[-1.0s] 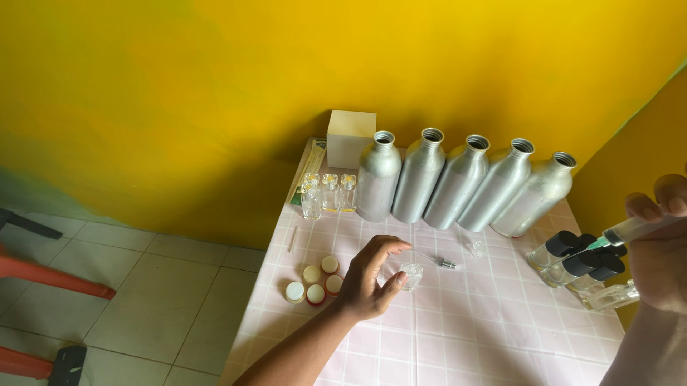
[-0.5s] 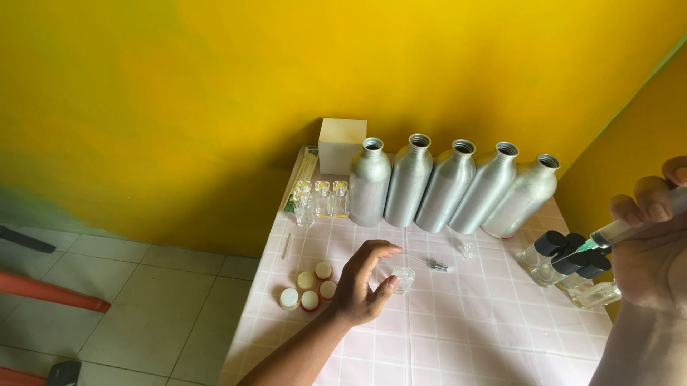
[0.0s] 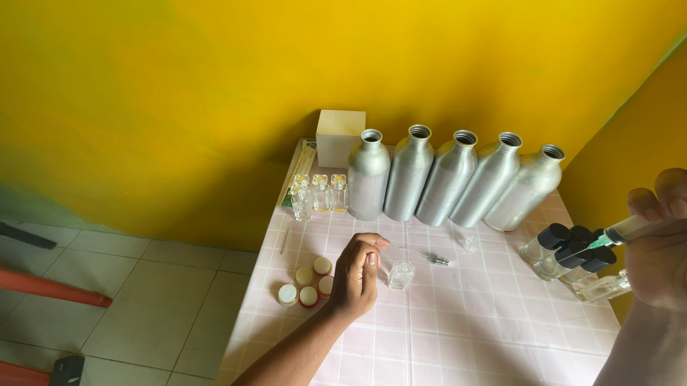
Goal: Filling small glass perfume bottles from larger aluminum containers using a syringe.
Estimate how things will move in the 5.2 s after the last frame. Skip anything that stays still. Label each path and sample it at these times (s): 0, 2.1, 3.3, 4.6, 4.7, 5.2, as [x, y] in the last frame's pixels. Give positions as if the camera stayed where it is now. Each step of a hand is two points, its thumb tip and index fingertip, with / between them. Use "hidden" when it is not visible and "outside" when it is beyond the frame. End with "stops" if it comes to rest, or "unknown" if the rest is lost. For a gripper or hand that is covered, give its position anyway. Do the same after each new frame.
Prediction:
plastic syringe with green needle hub: [648, 222] [650, 220] [660, 210] [676, 207] [677, 208] [669, 216]
left hand: [376, 255]/[379, 263] [388, 276]/[387, 242] [390, 277]/[390, 244] [394, 278]/[394, 247] [393, 277]/[395, 247] [402, 282]/[410, 269]

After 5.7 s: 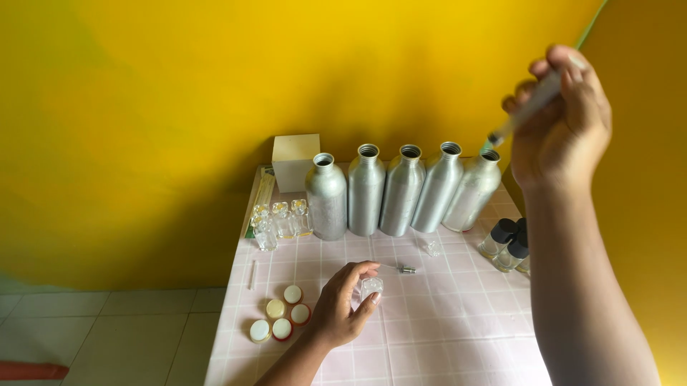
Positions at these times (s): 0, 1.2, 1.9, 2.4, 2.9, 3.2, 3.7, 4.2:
plastic syringe with green needle hub: [534, 104] [460, 132] [459, 130] [461, 123] stops
right hand: [569, 77]/[556, 56] [461, 111]/[450, 114] [465, 107]/[450, 108] [463, 104]/[449, 96] [466, 99]/[450, 96] stops

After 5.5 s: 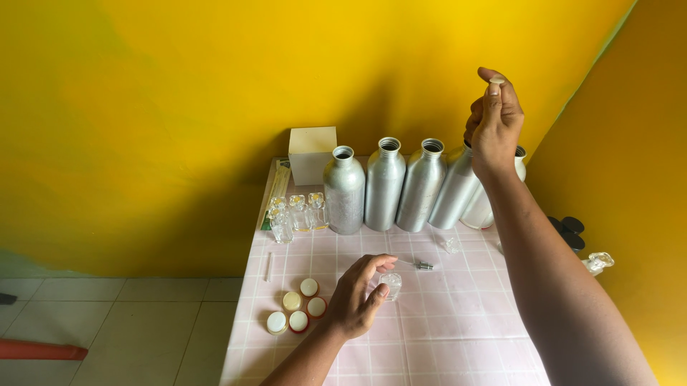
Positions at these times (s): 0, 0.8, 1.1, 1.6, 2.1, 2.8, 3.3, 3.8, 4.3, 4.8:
plastic syringe with green needle hub: [486, 109] [510, 101] [507, 100] [505, 105] [506, 106] [507, 104] [512, 58] [445, 101] [433, 124] [435, 120]
right hand: [495, 84]/[479, 75] [561, 65]/[504, 87] [538, 63]/[506, 89] [532, 78]/[511, 77] [530, 77]/[517, 70] [528, 73]/[522, 71] [534, 32]/[528, 10] [447, 73]/[442, 54] [429, 100]/[417, 99] [436, 96]/[422, 91]

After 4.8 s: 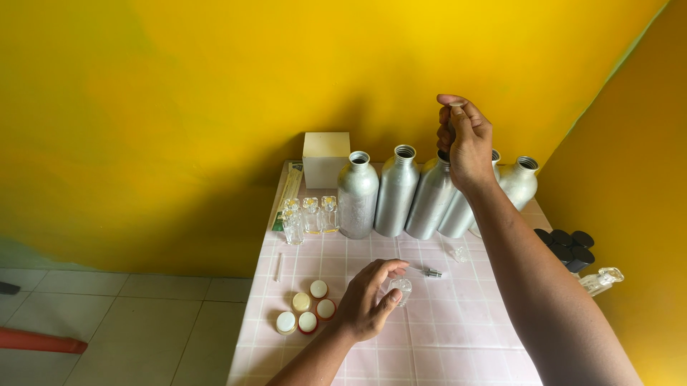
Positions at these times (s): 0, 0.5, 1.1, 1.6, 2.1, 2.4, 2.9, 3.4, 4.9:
plastic syringe with green needle hub: [452, 130] [453, 128] [455, 128] [455, 130] [455, 128] [456, 126] [458, 126] [475, 105] [468, 117]
right hand: [455, 107]/[440, 102] [456, 103]/[442, 98] [460, 101]/[446, 92] [459, 107]/[457, 113] [462, 102]/[453, 105] [465, 100]/[453, 100] [465, 99]/[452, 92] [492, 65]/[474, 67] [474, 89]/[461, 88]

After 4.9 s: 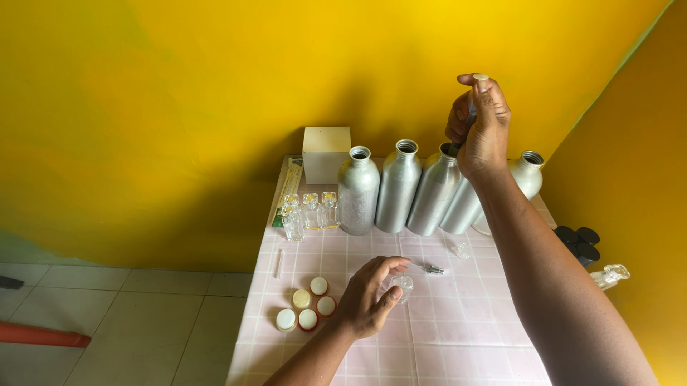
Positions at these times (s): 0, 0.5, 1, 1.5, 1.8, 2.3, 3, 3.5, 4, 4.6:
plastic syringe with green needle hub: [471, 112] [470, 108] [575, 59] [481, 213] [465, 227] [463, 231] [467, 230] stops
left hand: [401, 288]/[407, 263] [400, 287]/[407, 263] [405, 295]/[405, 263] [395, 302]/[406, 266] [397, 301]/[407, 266] [401, 295]/[407, 272] [405, 294]/[402, 264] [406, 291]/[401, 266] [409, 293]/[394, 271] [408, 302]/[391, 290]
right hand: [478, 83]/[464, 82] [480, 77]/[465, 73] [632, 20]/outside [555, 171]/[489, 197] [527, 182]/[472, 221] [508, 191]/[472, 225] [513, 192]/[478, 223] [521, 191]/[485, 222] [516, 194]/[483, 223] [513, 195]/[481, 224]

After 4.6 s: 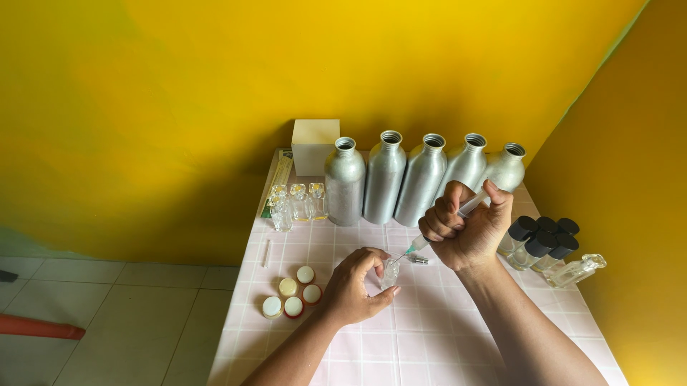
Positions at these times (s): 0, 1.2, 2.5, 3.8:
left hand: [393, 291]/[377, 279] [394, 291]/[376, 277] [396, 287]/[390, 258] [390, 288]/[388, 259]

